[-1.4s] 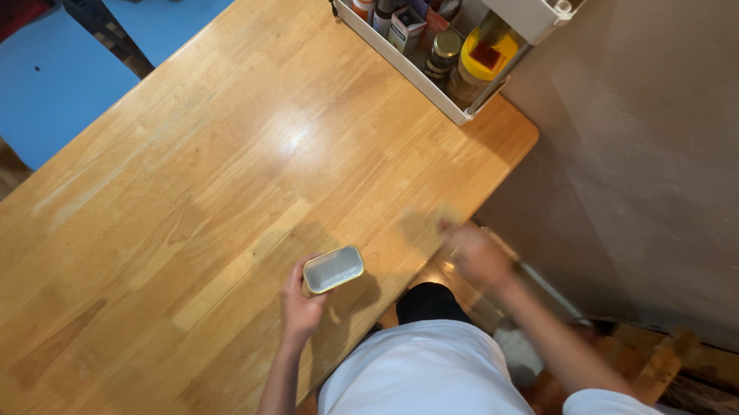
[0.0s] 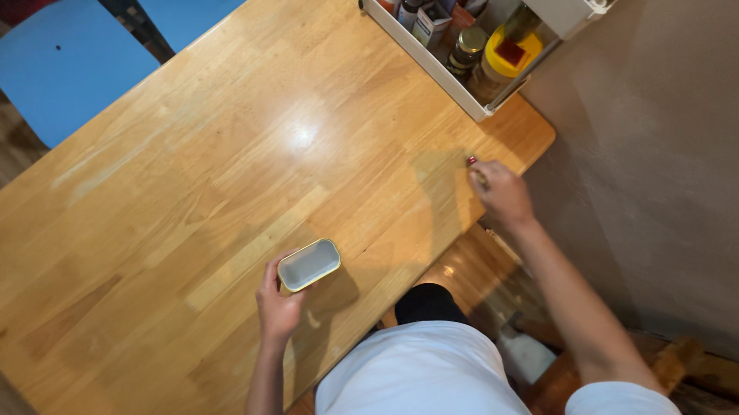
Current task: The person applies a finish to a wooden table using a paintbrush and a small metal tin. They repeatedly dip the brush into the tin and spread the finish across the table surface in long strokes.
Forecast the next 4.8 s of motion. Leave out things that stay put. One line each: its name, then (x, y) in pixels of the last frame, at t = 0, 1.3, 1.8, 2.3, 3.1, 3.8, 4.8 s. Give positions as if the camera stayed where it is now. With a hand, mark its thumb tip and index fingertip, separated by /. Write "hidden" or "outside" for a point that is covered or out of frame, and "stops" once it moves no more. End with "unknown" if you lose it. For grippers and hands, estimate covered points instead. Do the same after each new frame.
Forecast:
small rectangular metal tin: (309, 265) (286, 279) (275, 290) (266, 292) (292, 266) (343, 234) (312, 257)
small paintbrush with red ferrule: (472, 163) (345, 332) (424, 234) (367, 269) (379, 273) (421, 233) (471, 201)
left hand: (314, 282)/(295, 252) (289, 297)/(273, 265) (280, 307)/(260, 277) (274, 307)/(251, 280) (300, 281)/(277, 254) (347, 249)/(330, 221) (318, 274)/(299, 245)
right hand: (470, 182)/(467, 170) (365, 341)/(361, 331) (426, 257)/(425, 250) (380, 261)/(374, 264) (388, 268)/(381, 267) (444, 243)/(435, 234) (469, 225)/(470, 218)

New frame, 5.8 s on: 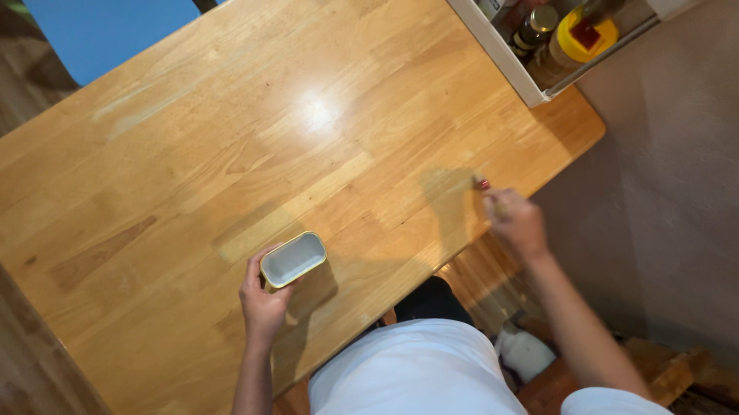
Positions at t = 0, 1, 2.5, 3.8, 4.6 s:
small rectangular metal tin: (292, 259) (293, 253) (309, 242) (333, 211) (305, 246)
small paintbrush with red ferrule: (484, 186) (366, 297) (469, 173) (411, 213) (398, 292)
left hand: (301, 275)/(279, 246) (300, 270)/(279, 240) (319, 257)/(297, 228) (340, 229)/(318, 201) (313, 262)/(291, 233)
right hand: (482, 206)/(478, 199) (371, 315)/(365, 303) (464, 191)/(460, 174) (418, 235)/(413, 227) (401, 315)/(397, 306)

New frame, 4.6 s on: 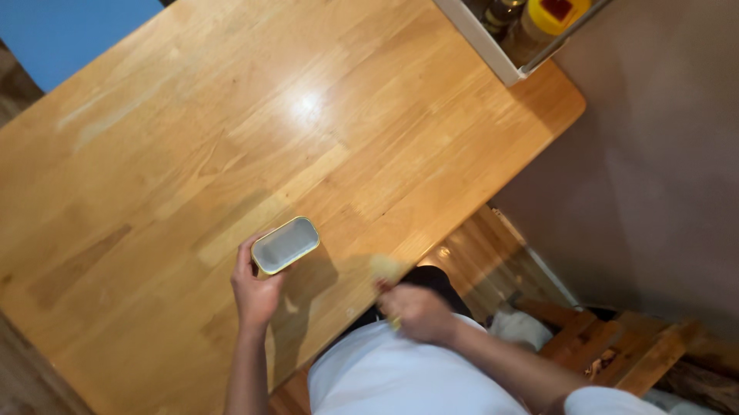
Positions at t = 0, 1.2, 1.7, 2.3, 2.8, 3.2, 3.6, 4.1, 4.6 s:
small rectangular metal tin: (285, 246) (249, 290) (242, 280) (248, 271) (243, 270) (249, 262) (263, 251) (301, 237) (317, 234)
small paintbrush with red ferrule: (385, 286) (445, 212) (375, 249) (298, 303) (448, 149) (325, 273) (464, 175) (374, 271) (486, 182)
left hand: (295, 261)/(270, 233) (262, 302)/(231, 279) (257, 293)/(225, 270) (259, 285)/(230, 259) (254, 285)/(224, 260) (260, 277)/(232, 251) (273, 267)/(248, 239) (304, 256)/(288, 221) (318, 252)/(307, 217)
right hand: (389, 308)/(384, 299) (446, 236)/(442, 228) (387, 244)/(385, 247) (321, 306)/(313, 298) (446, 163)/(444, 158) (334, 272)/(329, 269) (471, 180)/(470, 174) (391, 280)/(387, 273) (485, 199)/(482, 197)

